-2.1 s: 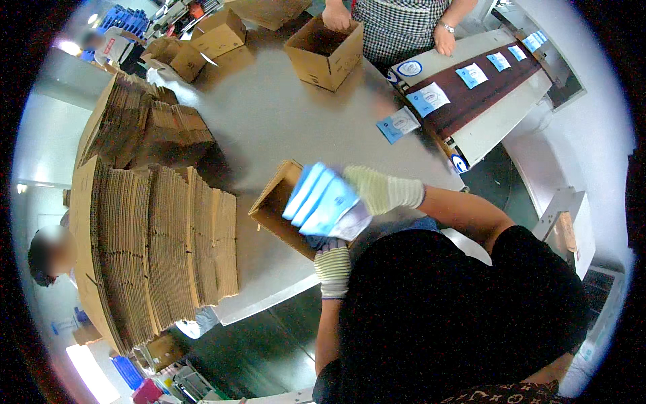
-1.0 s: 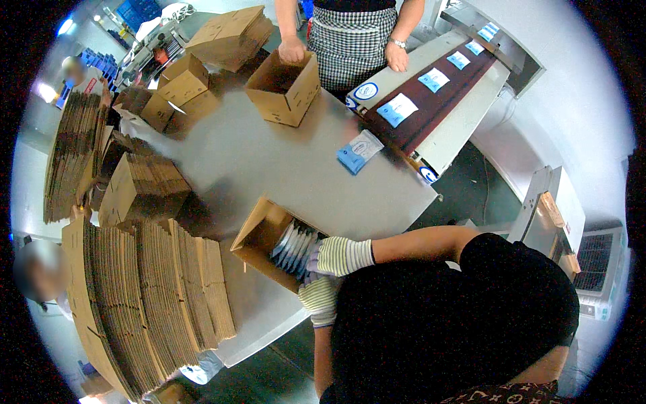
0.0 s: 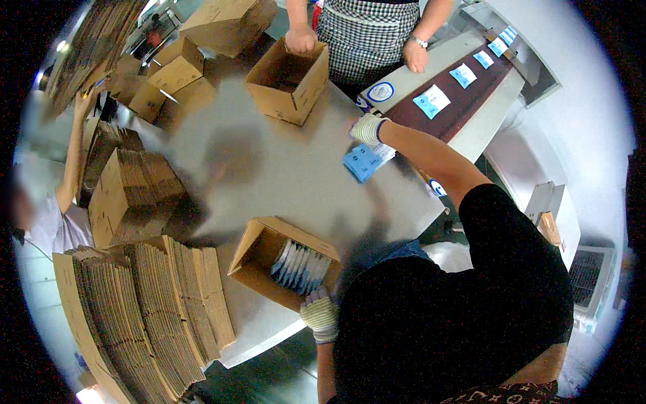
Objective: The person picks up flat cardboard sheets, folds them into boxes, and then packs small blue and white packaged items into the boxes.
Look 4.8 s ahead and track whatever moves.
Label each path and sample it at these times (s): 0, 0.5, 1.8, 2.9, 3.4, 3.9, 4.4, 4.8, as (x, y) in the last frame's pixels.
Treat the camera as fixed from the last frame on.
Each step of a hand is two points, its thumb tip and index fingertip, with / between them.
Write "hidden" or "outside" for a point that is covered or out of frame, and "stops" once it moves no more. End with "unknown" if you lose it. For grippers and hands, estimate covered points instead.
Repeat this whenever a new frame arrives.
brown cardboard box: (284, 263) (284, 263) (278, 227) (155, 82) stops
brown cardboard box: (81, 323) (81, 323) (81, 323) (80, 328) (60, 332) (54, 323) hidden (331, 278)
bunch of blue and white packets: (289, 263) (289, 263) (284, 233) hidden hidden hidden hidden hidden
bunch of blue and white packets: (367, 160) (369, 205) (269, 222) hidden hidden hidden hidden hidden
left hand: (328, 295)/(319, 290) (330, 289)/(322, 286) (296, 265)/(293, 260) outside unknown
right hand: (367, 139)/(362, 135) (381, 213)/(374, 193) (356, 253)/(348, 235) (336, 287)/(326, 274) (347, 292)/(337, 278) (362, 295)/(351, 283) (366, 281)/(353, 266) (420, 139)/(388, 124)

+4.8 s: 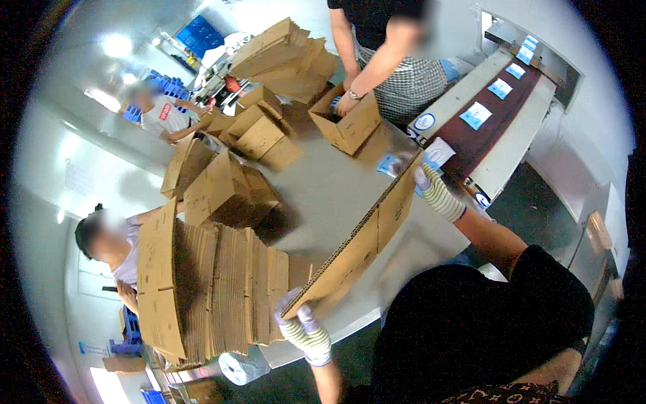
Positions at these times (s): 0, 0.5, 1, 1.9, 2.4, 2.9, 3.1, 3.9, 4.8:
brown cardboard box: (358, 242) (383, 254) (366, 270) (344, 234) (353, 257) (344, 250) (346, 247) (339, 249) (341, 249)
left hand: (299, 308)/(289, 300) (328, 296)/(329, 293) (344, 295)/(336, 292) (318, 272)/(326, 261) (322, 306)/(308, 298) (366, 287)/(361, 282) (350, 288)/(328, 273) (258, 287)/(236, 269) (250, 282)/(241, 262)
right hand: (420, 169)/(404, 162) (406, 201)/(413, 188) (387, 243)/(388, 214) (381, 230)/(387, 206) (371, 271)/(371, 269) (380, 279)/(381, 276) (372, 284)/(377, 281) stops

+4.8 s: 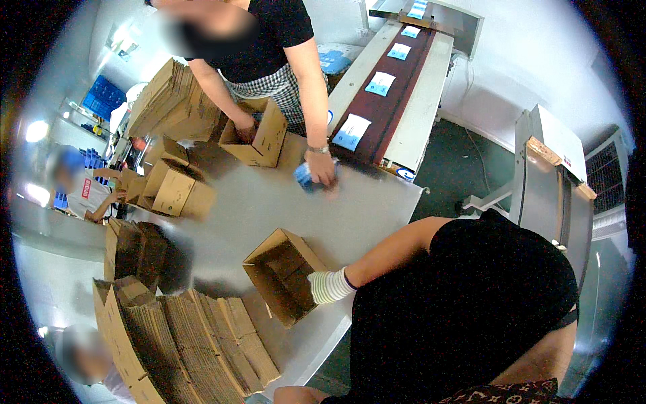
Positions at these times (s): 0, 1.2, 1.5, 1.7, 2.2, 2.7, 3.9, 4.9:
brown cardboard box: (287, 276) (286, 272) (288, 274) (287, 275) (288, 277) (288, 277) (278, 278) (295, 287)
bunch of blue and white packets: hidden (325, 186) (325, 186) (325, 186) (325, 186) (325, 186) (343, 208) (317, 288)
left hand: (200, 350)/(186, 333) (289, 395)/(315, 365) outside outside (363, 398)/(378, 382) (346, 338)/(337, 310) (319, 301)/(317, 303) (347, 298)/(342, 297)
right hand: (325, 297)/(327, 292) (327, 295)/(330, 291) (331, 292)/(333, 287) (328, 292)/(331, 287) (330, 294)/(332, 290) (330, 292)/(332, 289) (355, 207)/(349, 197) (325, 291)/(309, 288)

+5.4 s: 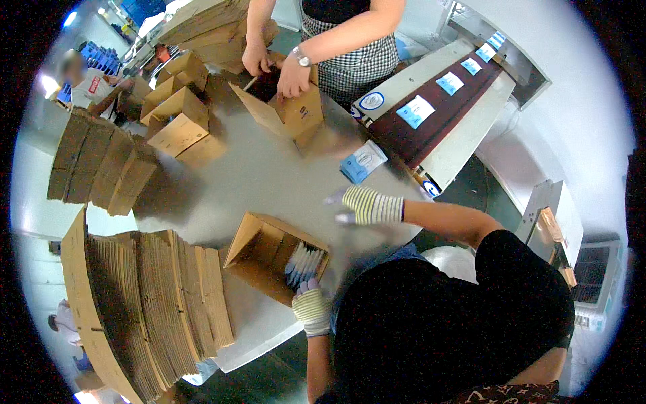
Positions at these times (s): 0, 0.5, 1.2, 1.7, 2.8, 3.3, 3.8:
bunch of blue and white packets: (362, 162) (362, 162) (345, 231) (285, 257) stops
left hand: (322, 287)/(314, 285) (320, 287)/(315, 288) (327, 288)/(324, 288) (333, 290)/(330, 285) (332, 288)/(323, 283) stops
right hand: (339, 221)/(329, 204) (363, 150)/(356, 143) (359, 247)/(348, 218) (286, 256)/(278, 247) (358, 195)/(353, 185) (366, 145)/(362, 139) (364, 150)/(364, 148)

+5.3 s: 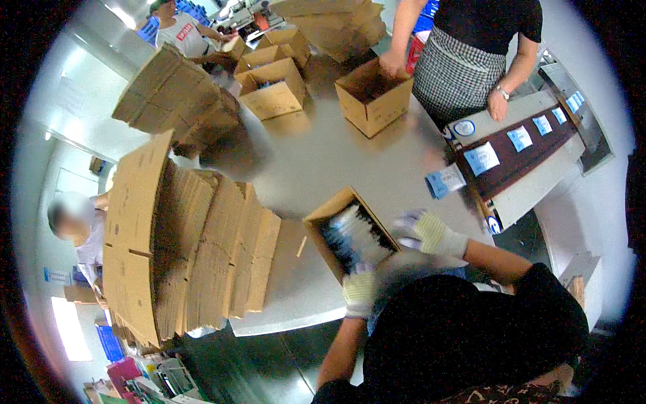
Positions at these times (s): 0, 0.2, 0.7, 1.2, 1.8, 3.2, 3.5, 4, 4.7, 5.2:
brown cardboard box: (349, 234) (290, 155) (274, 108) stops
brown cardboard box: (133, 240) (133, 240) (133, 240) (96, 229) (90, 229) (88, 226) (89, 221) (110, 216) (474, 148) (408, 233)
left hand: (365, 270)/(362, 266) (300, 186)/(293, 172) (147, 271)/(113, 267) (114, 344)/(92, 340) (111, 353)/(85, 343) (110, 373)/(84, 348) (109, 371)/(83, 346) (118, 361)/(101, 342) outside (355, 291)/(346, 295)
right hand: (399, 245)/(392, 226) (402, 257)/(396, 241) (418, 264)/(413, 250) unknown

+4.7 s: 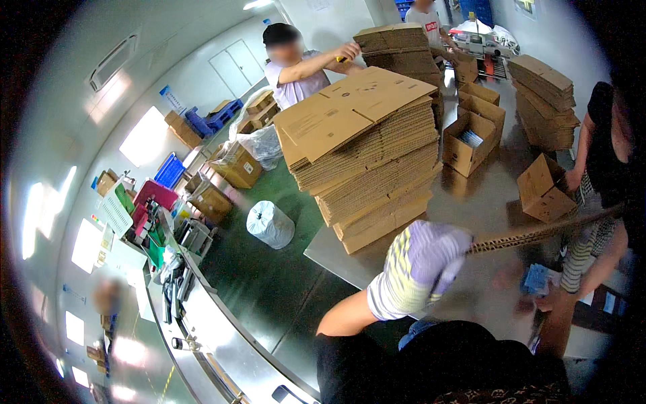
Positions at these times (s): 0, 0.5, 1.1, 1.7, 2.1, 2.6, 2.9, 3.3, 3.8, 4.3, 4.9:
brown cardboard box: (535, 232) (475, 281) (471, 284) (459, 299) (489, 269) (468, 292) (462, 296) (467, 275) (461, 275) stops
left hand: (456, 265)/(465, 244) (434, 265)/(428, 262) (440, 290)/(441, 281) (462, 307)/(465, 295) (443, 272)/(449, 273) (408, 298)/(408, 282) (426, 323)/(423, 321) (449, 314)/(445, 312) (445, 315)/(438, 308) stops
right hand: (597, 222)/(597, 212) (529, 258)/(532, 252) (494, 280)/(500, 269) (491, 285)/(494, 281) (514, 290)/(523, 271) (462, 322)/(465, 309) (464, 311)/(473, 304) (458, 314)/(461, 302) (483, 328)/(487, 319) outside outside

